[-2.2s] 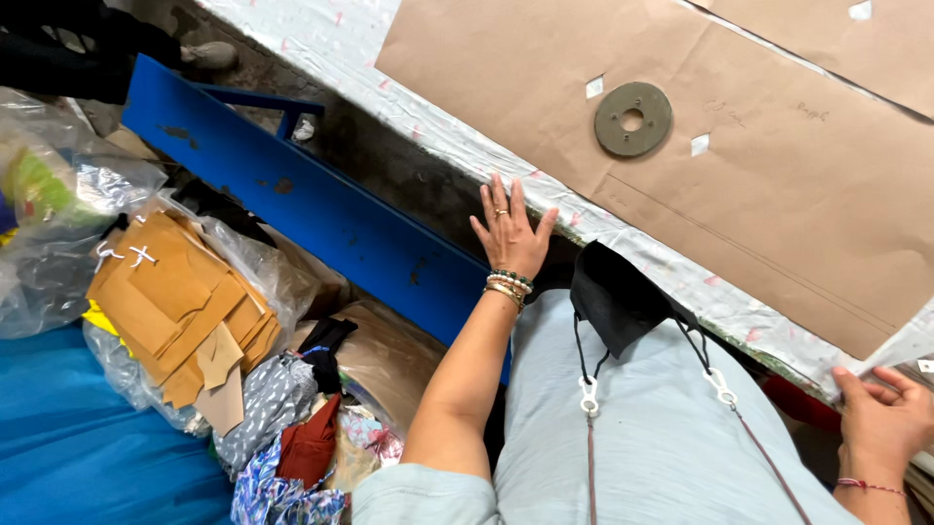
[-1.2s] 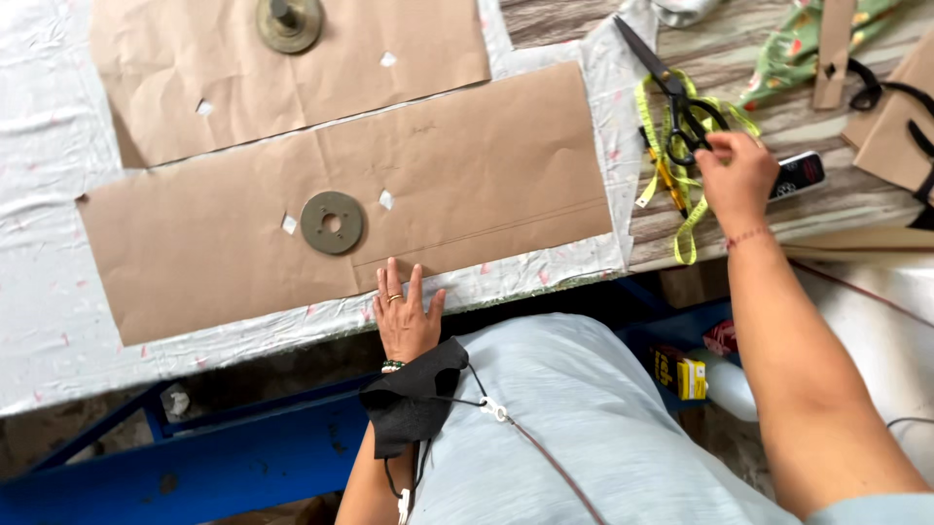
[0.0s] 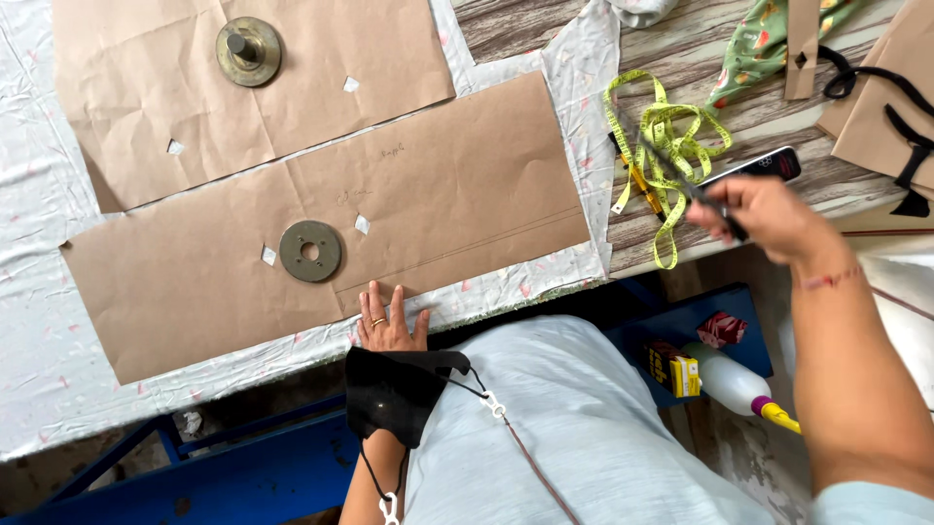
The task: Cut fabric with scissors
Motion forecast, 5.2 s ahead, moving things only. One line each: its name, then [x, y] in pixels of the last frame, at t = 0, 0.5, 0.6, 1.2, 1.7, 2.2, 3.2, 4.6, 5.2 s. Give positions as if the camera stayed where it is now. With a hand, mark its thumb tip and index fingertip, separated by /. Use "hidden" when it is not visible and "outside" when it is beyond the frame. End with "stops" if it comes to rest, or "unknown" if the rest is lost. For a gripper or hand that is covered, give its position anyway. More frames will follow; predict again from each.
black-handled fabric scissors: [692, 191] [723, 217] [717, 218] [660, 310] [645, 348] [630, 325] [624, 312] [616, 289] [606, 262]
left hand: [426, 311]/[399, 287] [427, 313]/[400, 289] [426, 314]/[400, 289] [476, 280]/[463, 252] [556, 309]/[575, 279] [555, 309]/[572, 281] [553, 309]/[569, 281] [520, 263]/[526, 238] [511, 264]/[511, 237]
right hand: [701, 209]/[697, 213] [719, 262]/[727, 262] [720, 261]/[730, 263] [660, 360]/[675, 365] [644, 396]/[658, 397] [624, 367]/[637, 370] [610, 355]/[637, 361] [601, 322]/[630, 332] [590, 302]/[622, 312]

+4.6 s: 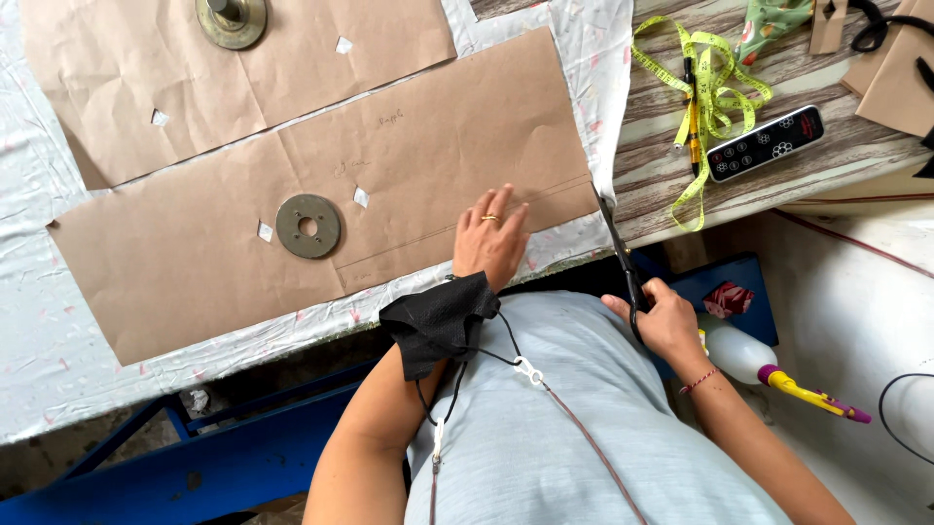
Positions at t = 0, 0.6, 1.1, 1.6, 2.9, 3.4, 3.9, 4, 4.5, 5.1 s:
black-handled fabric scissors: [625, 262] [616, 236] [612, 225] [609, 210] [592, 165] [586, 145] [581, 123] [583, 121] [577, 101] [569, 87]
left hand: [525, 238]/[532, 211] [517, 238]/[516, 211] [514, 237]/[514, 211] [512, 237]/[513, 213] [506, 238]/[511, 214] stops
right hand: [609, 296]/[638, 306] [598, 276]/[631, 286] [591, 259]/[626, 269] [589, 250]/[626, 260] [568, 194]/[603, 211] [562, 176]/[598, 198] [561, 161]/[597, 179] [563, 155]/[598, 171] [560, 139]/[594, 158] [548, 121]/[582, 139]

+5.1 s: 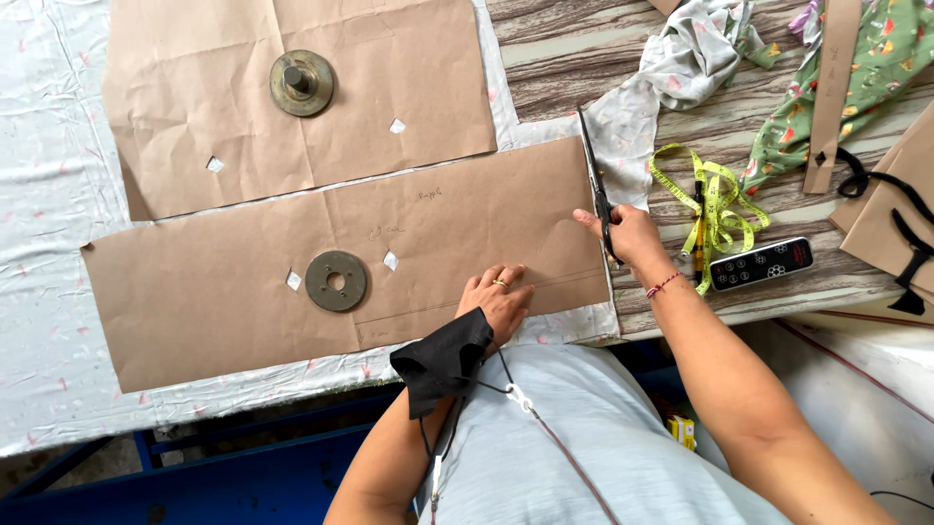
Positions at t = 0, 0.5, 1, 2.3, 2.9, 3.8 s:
black-handled fabric scissors: [598, 190] [613, 185] [663, 245] [638, 269] [649, 278] [716, 146]
left hand: [523, 317]/[531, 291] [524, 315]/[532, 292] [529, 316]/[534, 294] [448, 337]/[410, 309] [459, 332]/[415, 304] [531, 241]/[484, 212]
right hand: [577, 216]/[604, 234] [597, 202]/[617, 228] [661, 270]/[668, 290] [645, 303]/[649, 311] [655, 308]/[655, 316] [743, 173]/[786, 148]

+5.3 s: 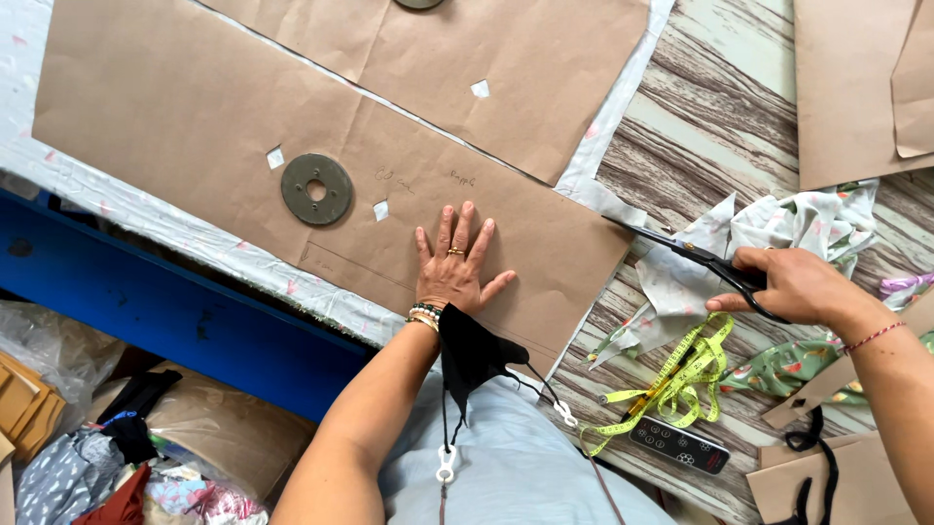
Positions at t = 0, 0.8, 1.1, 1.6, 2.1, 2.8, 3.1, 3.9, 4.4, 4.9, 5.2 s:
black-handled fabric scissors: [689, 252] [667, 240] [660, 235] [645, 227] [635, 220] [611, 213] [590, 202] [552, 193] [529, 176] [496, 161] [475, 151]
left hand: [514, 276]/[491, 220] [516, 274]/[492, 220] [516, 273]/[493, 219] [516, 273]/[493, 218] [517, 272]/[493, 218] [519, 274]/[494, 221] [520, 274]/[494, 224] [517, 278]/[494, 226] [510, 276]/[493, 226] [387, 187]/[362, 142] [373, 176]/[337, 134]
right hand: [712, 309]/[751, 289] [686, 294]/[735, 274] [679, 290]/[724, 270] [659, 280]/[706, 259] [646, 271]/[689, 248] [623, 260]/[667, 242] [604, 251]/[651, 235] [561, 238]/[611, 216] [542, 223]/[587, 200] [509, 204]/[556, 182] [485, 196]/[534, 177]

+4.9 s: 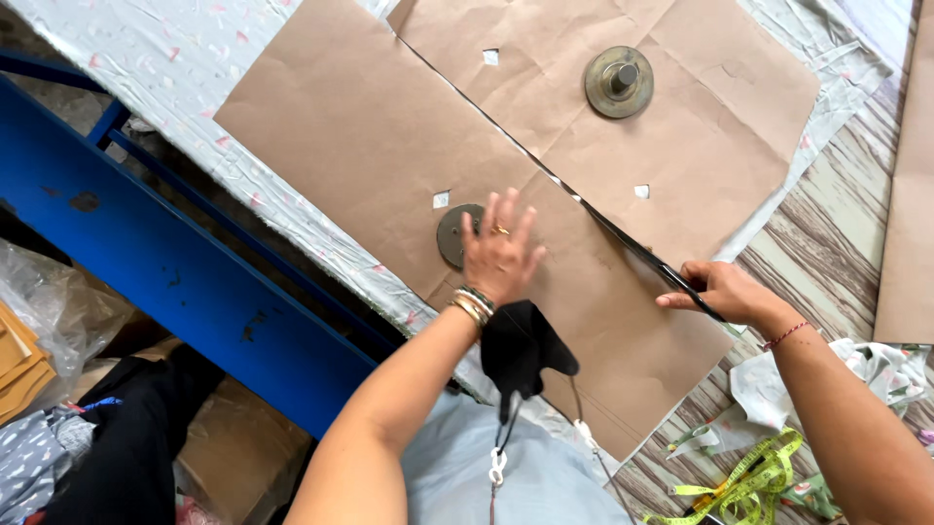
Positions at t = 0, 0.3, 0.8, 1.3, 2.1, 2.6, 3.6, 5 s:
black-handled fabric scissors: [652, 261] [641, 249] [630, 240] [616, 230] [586, 200] [568, 186] [527, 151] [478, 104]
left hand: [543, 255]/[538, 214] [533, 244]/[514, 200] [534, 246]/[516, 202] [533, 248]/[516, 208] [531, 247]/[514, 206] [527, 244]/[512, 204] [423, 136]/[395, 98] [424, 134]/[396, 97]
right hand: [659, 300]/[706, 293] [645, 289]/[692, 285] [630, 277]/[675, 274] [620, 271]/[645, 270] [589, 239]/[614, 238] [567, 222]/[594, 223] [532, 192]/[559, 194] [481, 146]/[514, 148]

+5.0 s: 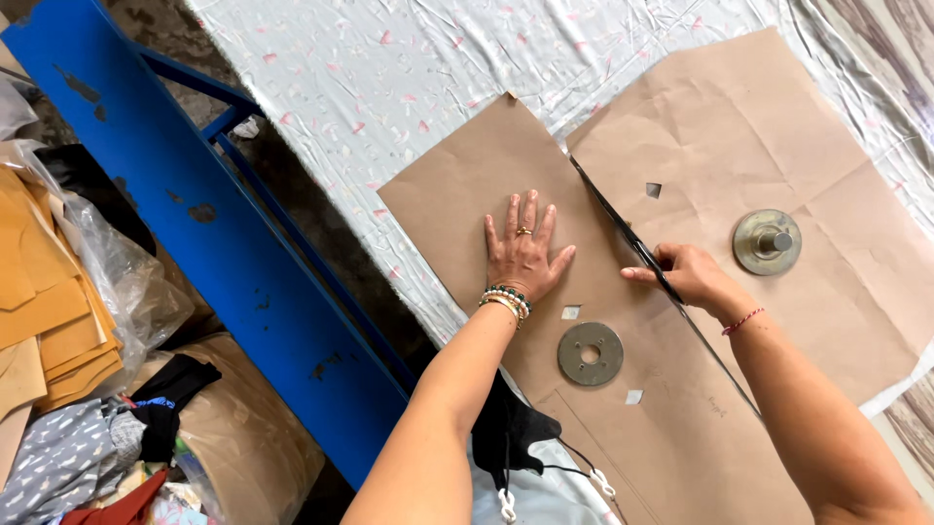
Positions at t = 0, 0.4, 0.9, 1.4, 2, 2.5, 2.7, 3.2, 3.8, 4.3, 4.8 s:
black-handled fabric scissors: [630, 236] [620, 219] [603, 195] [592, 179] [577, 159] [572, 153] [568, 147] [562, 141] [562, 146] [569, 265] [549, 378]
left hand: [572, 251]/[551, 211] [572, 250]/[552, 209] [566, 244]/[550, 203] [542, 173]/[526, 131] stops
right hand: [627, 277]/[654, 282] [614, 253]/[639, 261] [604, 233]/[628, 240] [592, 215]/[618, 221] [572, 195]/[602, 201] [569, 189]/[599, 193] [563, 181]/[593, 184] [560, 175]/[588, 179] [561, 182]/[587, 183] [558, 311]/[571, 317] [535, 427]/[543, 439]

